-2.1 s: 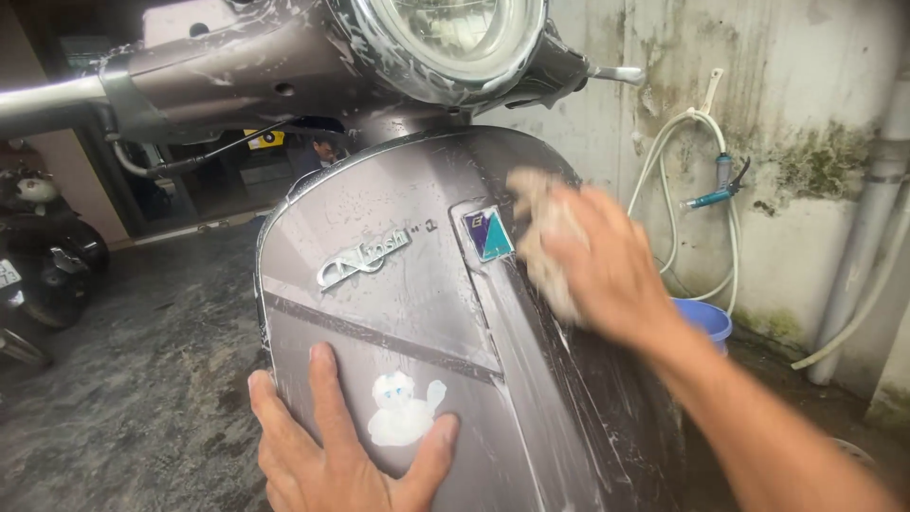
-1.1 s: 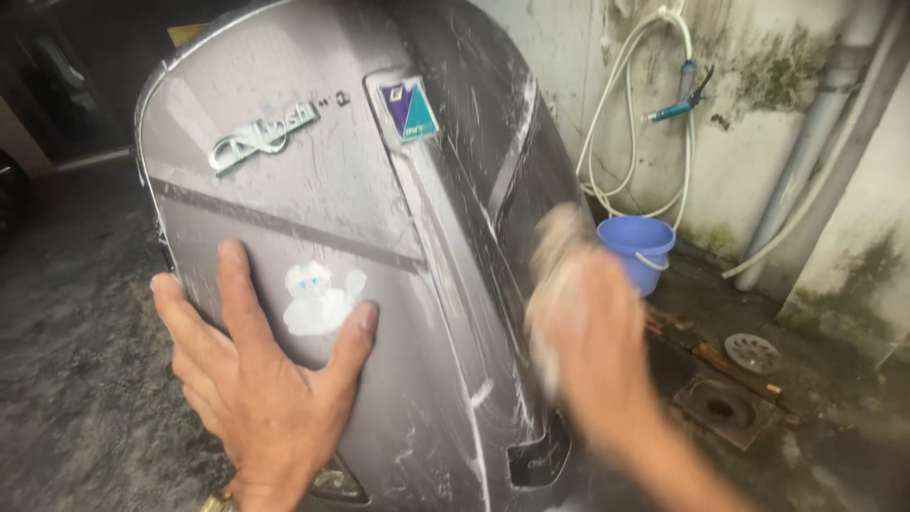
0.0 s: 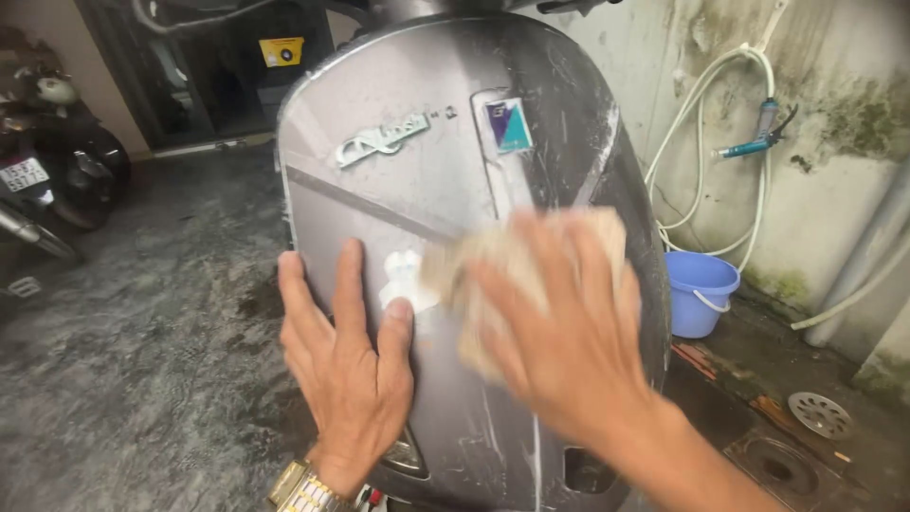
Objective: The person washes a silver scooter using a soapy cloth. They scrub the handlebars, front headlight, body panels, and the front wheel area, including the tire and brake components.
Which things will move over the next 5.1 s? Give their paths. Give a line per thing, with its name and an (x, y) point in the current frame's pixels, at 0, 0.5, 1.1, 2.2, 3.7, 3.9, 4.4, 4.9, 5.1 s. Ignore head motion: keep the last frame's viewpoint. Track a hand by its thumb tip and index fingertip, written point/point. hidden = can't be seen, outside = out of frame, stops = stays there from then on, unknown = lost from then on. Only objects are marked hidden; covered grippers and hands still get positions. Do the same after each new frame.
beige soapy cloth: (515, 284) (442, 324) (327, 109) (354, 267) (469, 51) (505, 67) (602, 72) (630, 203) (629, 283)
left hand: (399, 313)/(352, 251) (513, 388)/(466, 279) (326, 75)/(300, 48) (385, 290)/(316, 236) (384, 130)/(326, 95) (427, 149)/(355, 88) (438, 151)/(365, 90) (441, 165)/(363, 100) (444, 242)/(339, 181)
right hand: (475, 335)/(475, 280) (481, 440)/(470, 280) (524, 368)/(563, 263) (521, 423)/(568, 268) (479, 43)/(502, 41) (530, 41)/(534, 43) (596, 76)/(586, 38) (650, 226)/(641, 176) (639, 314)/(634, 258)

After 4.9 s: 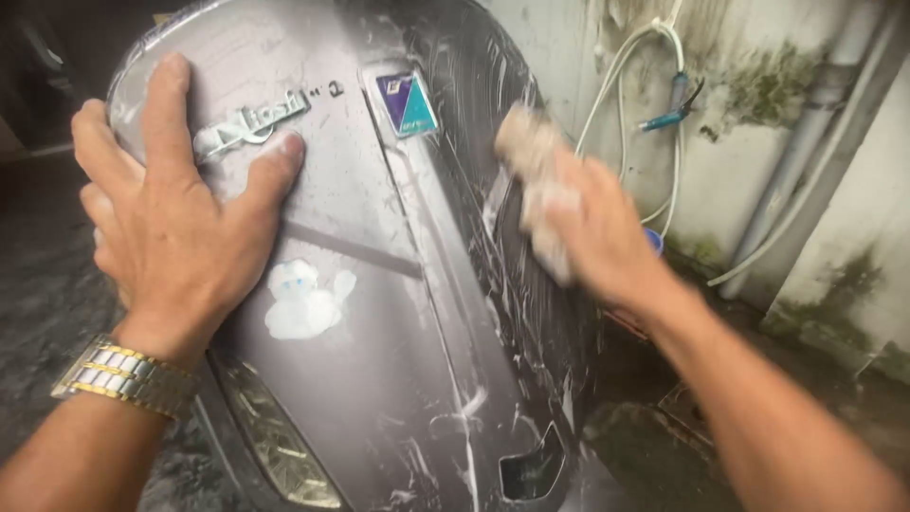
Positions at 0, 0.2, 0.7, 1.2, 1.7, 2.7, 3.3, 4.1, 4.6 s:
beige soapy cloth: (537, 185) (539, 275) (394, 245) (325, 487) outside outside outside outside outside
left hand: (300, 158)/(183, 77) (317, 253)/(162, 188) (293, 331)/(171, 277) outside/(252, 425) outside outside outside outside outside
right hand: (558, 210)/(547, 154) (550, 310)/(544, 246) (401, 270)/(369, 206) outside outside outside outside outside outside

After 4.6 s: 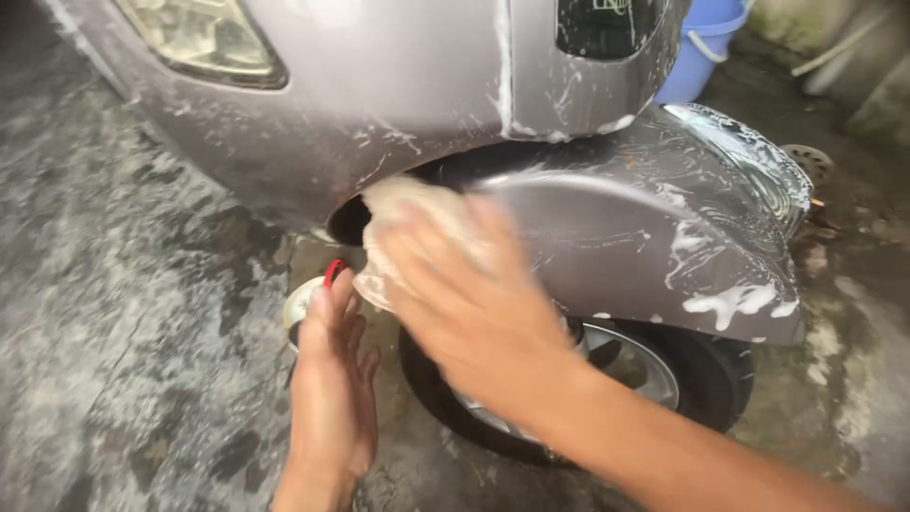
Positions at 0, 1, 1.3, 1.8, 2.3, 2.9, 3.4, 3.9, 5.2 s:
beige soapy cloth: (419, 239) (822, 209) (815, 241) (668, 200) (429, 234) (457, 251) (413, 250) (545, 247) (816, 237)
left hand: (331, 295)/(347, 274) (471, 294)/(385, 255) (491, 306)/(410, 238) (493, 301)/(431, 243) (396, 350)/(402, 249) (446, 220)/(420, 197) (409, 227)/(375, 206) (568, 246)/(483, 186) (688, 323)/(678, 274)
right hand: (429, 304)/(384, 270) (805, 231)/(791, 204) (800, 241)/(763, 236) (630, 238)/(678, 155) (401, 308)/(376, 256) (618, 304)/(722, 155) (624, 298)/(729, 157) (693, 317)/(759, 164) (816, 245)/(809, 225)

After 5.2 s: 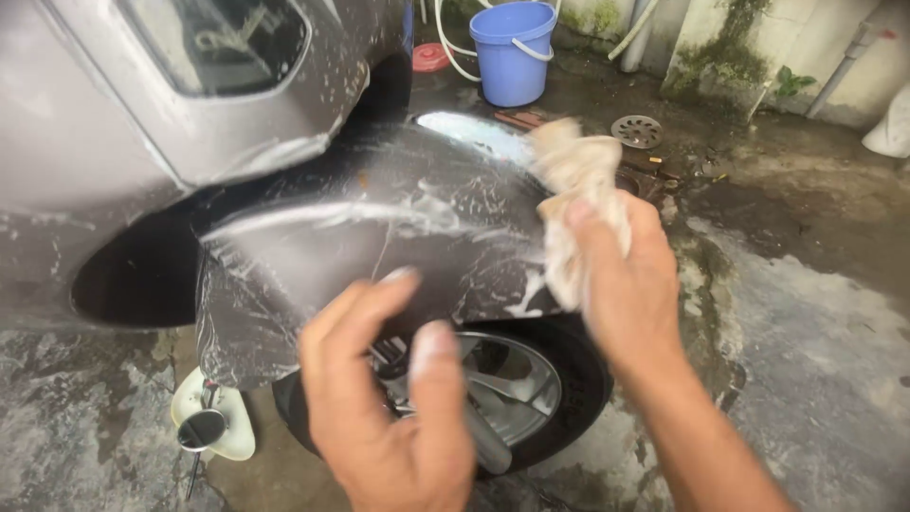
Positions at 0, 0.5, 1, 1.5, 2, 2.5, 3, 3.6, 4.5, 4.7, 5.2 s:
beige soapy cloth: (579, 206) (532, 372) (475, 373) (494, 408) (438, 420) (440, 410) (513, 478) (524, 422) (563, 372) (561, 385) (434, 479)
left hand: (430, 329)/(407, 283) (362, 389)/(377, 367) (368, 404)/(387, 377) (396, 411)/(411, 380) (383, 405)/(407, 378) (396, 396)/(404, 385) (399, 392)/(408, 392) (388, 392)/(398, 391) (412, 383)/(374, 421) (401, 385)/(389, 412) (280, 431)/(259, 413)
right hand: (571, 214)/(578, 196) (492, 414)/(548, 342) (476, 389)/(476, 383) (488, 416)/(518, 388) (407, 436)/(461, 367) (402, 414)/(421, 382) (515, 457)/(497, 447) (482, 408)/(503, 388) (510, 369)/(565, 358) (514, 379)/(582, 372) (450, 439)/(438, 438)

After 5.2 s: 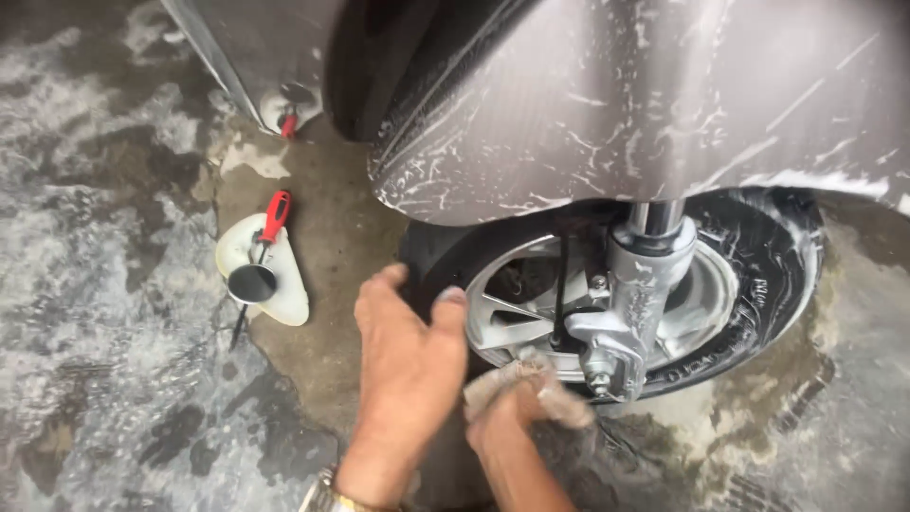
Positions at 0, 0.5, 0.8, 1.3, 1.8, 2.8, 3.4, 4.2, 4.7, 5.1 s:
beige soapy cloth: (526, 390) (479, 257) (495, 264) (478, 326) (555, 333) (723, 349) (815, 283) (801, 256) (778, 309) (723, 370)
left hand: (454, 289)/(406, 267) (406, 231)/(412, 220) (422, 240)/(416, 229) (441, 251)/(416, 249) (497, 268)/(480, 274) (624, 278)/(610, 281) (617, 289)/(615, 282) (621, 288)/(598, 293) (624, 284)/(615, 286) (625, 289)/(618, 299)
right hand: (553, 355)/(536, 351) (487, 239)/(477, 223) (473, 255)/(518, 257) (438, 334)/(485, 300) (467, 388)/(497, 346) (718, 370)/(734, 343) (776, 310)/(834, 272) (751, 285)/(781, 256) (726, 316)/(751, 310) (698, 364)/(740, 352)

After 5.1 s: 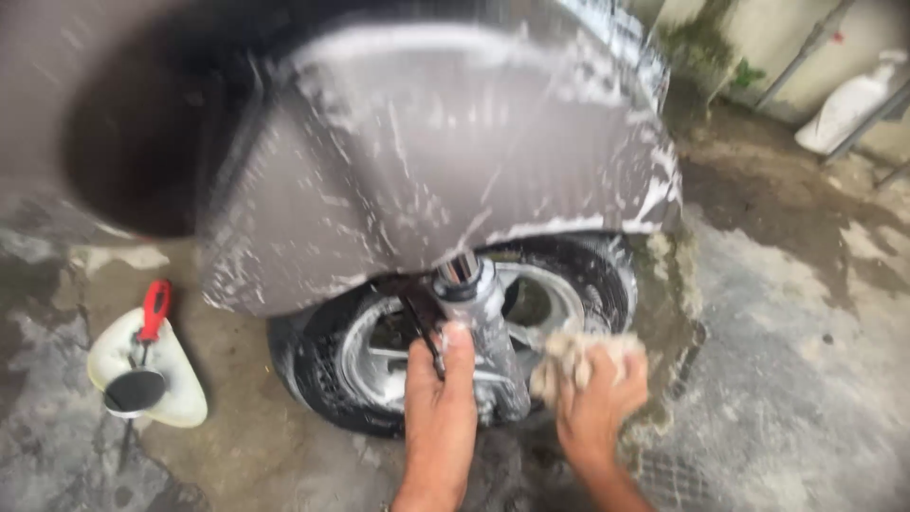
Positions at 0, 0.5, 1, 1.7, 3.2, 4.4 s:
beige soapy cloth: (583, 361) (568, 261) (363, 344) (368, 383) (378, 447) (600, 58)
left hand: (450, 326)/(460, 331) (412, 322)/(386, 315) (134, 350)/(180, 328) (169, 363)/(206, 336) (291, 366)/(302, 350) (392, 163)/(406, 106)
right hand: (564, 361)/(592, 342) (543, 272)/(550, 242) (360, 372)/(326, 356) (378, 429)/(347, 400) (391, 420)/(379, 406) outside

